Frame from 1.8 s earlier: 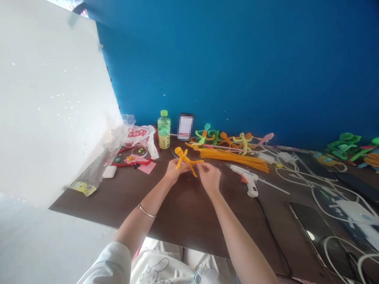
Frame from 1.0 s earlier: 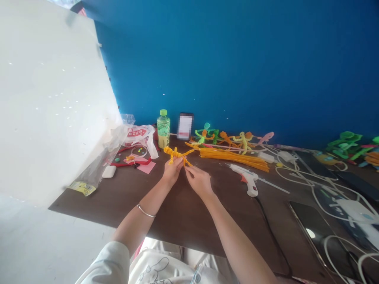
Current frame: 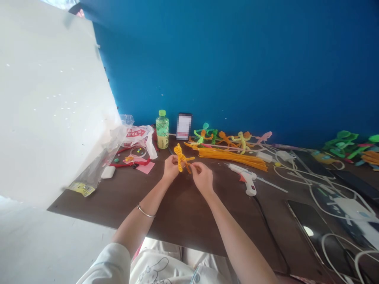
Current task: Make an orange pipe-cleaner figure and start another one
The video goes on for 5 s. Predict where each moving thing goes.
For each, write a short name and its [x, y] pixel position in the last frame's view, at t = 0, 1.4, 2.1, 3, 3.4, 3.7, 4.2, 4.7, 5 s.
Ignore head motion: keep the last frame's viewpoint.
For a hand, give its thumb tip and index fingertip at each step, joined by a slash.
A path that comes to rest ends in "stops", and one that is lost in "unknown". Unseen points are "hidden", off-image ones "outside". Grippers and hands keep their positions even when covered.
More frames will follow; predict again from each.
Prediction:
orange pipe-cleaner figure: [182, 158] [182, 157] [182, 155] [179, 157] [174, 155] [171, 155] [177, 155] [181, 157] [177, 156]

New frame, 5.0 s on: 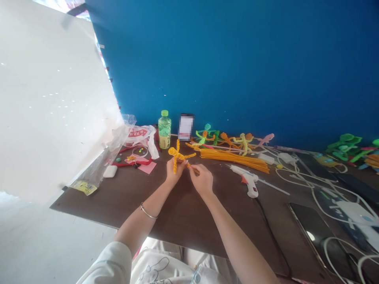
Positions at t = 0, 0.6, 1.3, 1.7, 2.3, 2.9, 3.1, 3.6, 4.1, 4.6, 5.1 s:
orange pipe-cleaner figure: [179, 156] [173, 156] [182, 156] [178, 156] [172, 155] [184, 156] [182, 157] [178, 158] [170, 157] [176, 157] [177, 157]

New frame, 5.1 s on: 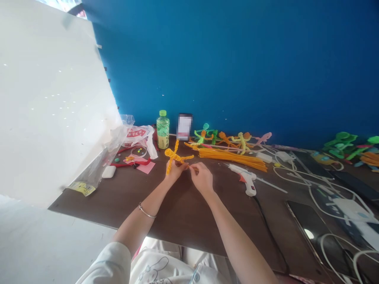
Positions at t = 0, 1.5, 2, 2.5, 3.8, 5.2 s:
orange pipe-cleaner figure: [175, 157] [178, 157] [175, 159] [173, 159] [173, 155] [192, 151]

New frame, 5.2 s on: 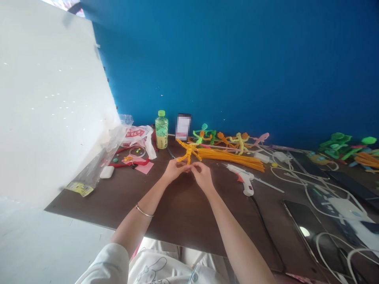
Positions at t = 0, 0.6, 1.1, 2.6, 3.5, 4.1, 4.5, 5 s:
orange pipe-cleaner figure: [191, 151] [203, 156] [207, 158] [210, 162] [209, 163] [211, 164] [208, 161] [201, 152]
right hand: [192, 165]/[191, 167] [193, 166]/[190, 167] [191, 166]/[191, 167] [192, 163]/[189, 162] [191, 165]/[189, 163] [192, 165]/[190, 163] [194, 164]/[192, 162] [196, 162]/[202, 152]

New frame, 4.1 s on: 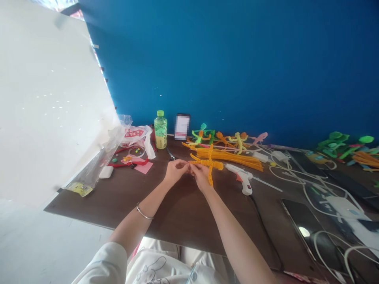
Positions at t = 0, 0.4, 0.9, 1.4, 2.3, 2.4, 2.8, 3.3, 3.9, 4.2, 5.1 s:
orange pipe-cleaner figure: [209, 163] [206, 160] [199, 152] [196, 148] [187, 151] [182, 154] [182, 154] [180, 156] [187, 163] [192, 168] [190, 168]
long clear plastic packaging bag: [98, 160] [98, 160] [98, 160] [98, 160] [98, 160] [98, 160] [98, 160] [98, 160] [98, 160] [98, 160] [91, 150]
left hand: [189, 165]/[188, 166] [187, 164]/[188, 164] [183, 162]/[184, 161] [184, 159]/[186, 162] [183, 157]/[185, 158] [183, 157]/[184, 157] [184, 160]/[185, 158] [182, 158]/[185, 157] [185, 162]/[188, 160] [178, 155]/[181, 155] [86, 164]/[91, 153]
right hand: [190, 164]/[189, 163] [193, 163]/[191, 161] [195, 161]/[200, 151] [196, 161]/[196, 159] [195, 162]/[194, 160] [194, 163]/[192, 161] [196, 161]/[195, 161] [195, 162]/[195, 161] [199, 159]/[198, 160] [203, 157]/[203, 161] [206, 162]/[203, 161]

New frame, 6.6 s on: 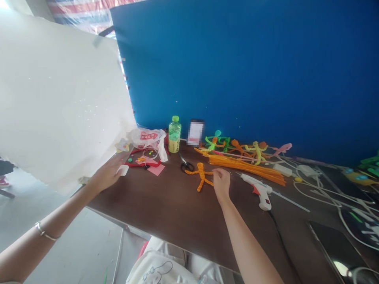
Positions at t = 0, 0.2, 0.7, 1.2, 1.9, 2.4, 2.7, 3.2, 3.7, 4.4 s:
orange pipe-cleaner figure: [202, 175] [202, 175] [202, 175] [202, 175] [202, 175] [202, 175] [202, 175] [202, 175] [202, 173] [195, 164]
long clear plastic packaging bag: [107, 162] [107, 162] [107, 162] [95, 163] [101, 181] stops
small white case: [123, 170] [133, 174] [142, 179] stops
bent red pipe cleaners: [140, 163] [140, 163] [140, 163] [135, 161] [132, 154] [139, 160] [158, 161] stops
left hand: [120, 170]/[123, 168] [133, 181]/[136, 171] [129, 167]/[131, 162] [115, 172]/[118, 164] [115, 147]/[117, 145] [151, 164]/[159, 157] [148, 151]/[152, 152] [139, 143]/[138, 136] [196, 175]/[196, 176] [193, 174]/[193, 173]
right hand: [215, 171]/[212, 171] [214, 171]/[211, 171] [215, 171]/[212, 172] [213, 171]/[211, 172] [213, 172]/[210, 172] [213, 172]/[210, 173] [213, 173]/[211, 174] [213, 173]/[210, 174] [207, 174]/[205, 172] [203, 171]/[199, 168]

